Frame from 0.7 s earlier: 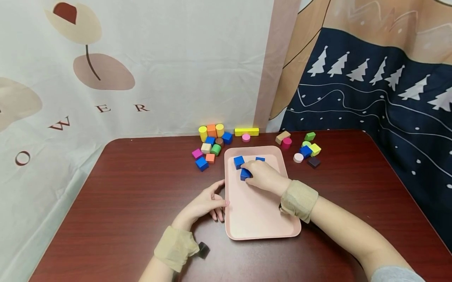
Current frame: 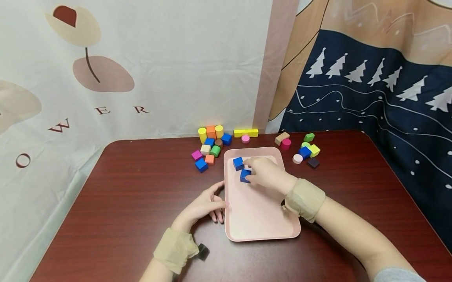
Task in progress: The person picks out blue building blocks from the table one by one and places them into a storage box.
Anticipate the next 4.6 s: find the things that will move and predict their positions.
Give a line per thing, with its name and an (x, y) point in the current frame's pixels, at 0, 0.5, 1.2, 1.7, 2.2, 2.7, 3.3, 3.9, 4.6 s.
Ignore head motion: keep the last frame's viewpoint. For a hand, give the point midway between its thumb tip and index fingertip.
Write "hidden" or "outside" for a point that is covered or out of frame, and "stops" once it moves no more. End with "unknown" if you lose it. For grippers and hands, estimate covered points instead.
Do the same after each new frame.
right hand: (238, 172) (241, 165) (258, 157) (276, 149) (288, 144) (292, 146) (294, 149) stops

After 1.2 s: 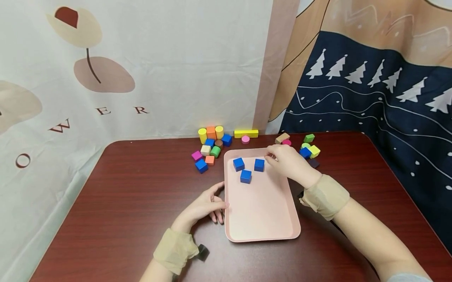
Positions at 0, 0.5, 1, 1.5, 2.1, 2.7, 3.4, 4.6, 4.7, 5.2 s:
right hand: (258, 157) (276, 149) (288, 145) (292, 147) (294, 150) (294, 152) (295, 153) (295, 153) (294, 153) (292, 150)

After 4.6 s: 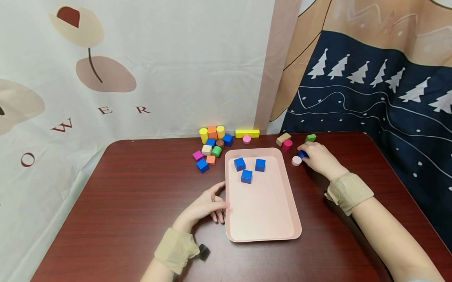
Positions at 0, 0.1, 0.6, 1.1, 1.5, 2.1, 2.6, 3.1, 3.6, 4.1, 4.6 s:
blue cube block: (302, 154) (302, 154) (300, 152) (296, 151) (293, 152) (287, 154) (280, 156) (274, 159) (269, 164) (266, 167) (264, 171)
right hand: (296, 153) (295, 153) (293, 150) (289, 150) (286, 150) (279, 152) (272, 155) (265, 159) (261, 163) (258, 167) (255, 172)

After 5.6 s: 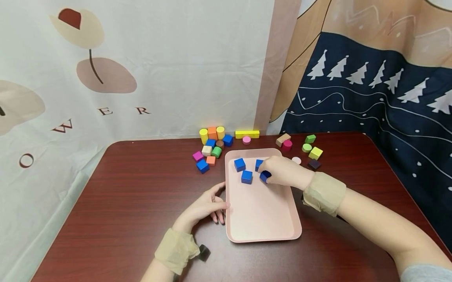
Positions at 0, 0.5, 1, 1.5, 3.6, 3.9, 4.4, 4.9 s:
right hand: (255, 179) (256, 180) (256, 180) (257, 181) (281, 160) (280, 165) (279, 171) (278, 175)

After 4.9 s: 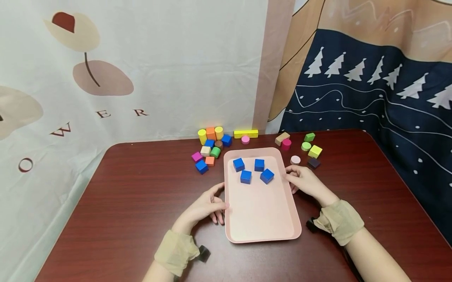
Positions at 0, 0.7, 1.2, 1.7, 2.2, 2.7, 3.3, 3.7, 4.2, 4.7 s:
left hand: (222, 194) (219, 192) (205, 176) (195, 165) stops

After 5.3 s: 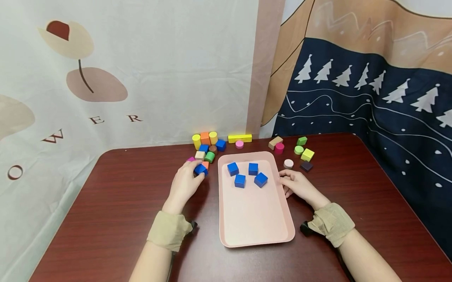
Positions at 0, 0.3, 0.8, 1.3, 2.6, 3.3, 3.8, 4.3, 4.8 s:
blue cube block: (201, 170) (205, 170) (216, 171) (226, 171) (249, 178) (255, 185) (256, 189) (256, 191) (256, 193)
left hand: (197, 167) (202, 167) (214, 168) (224, 170) (248, 177) (254, 186) (254, 189) stops

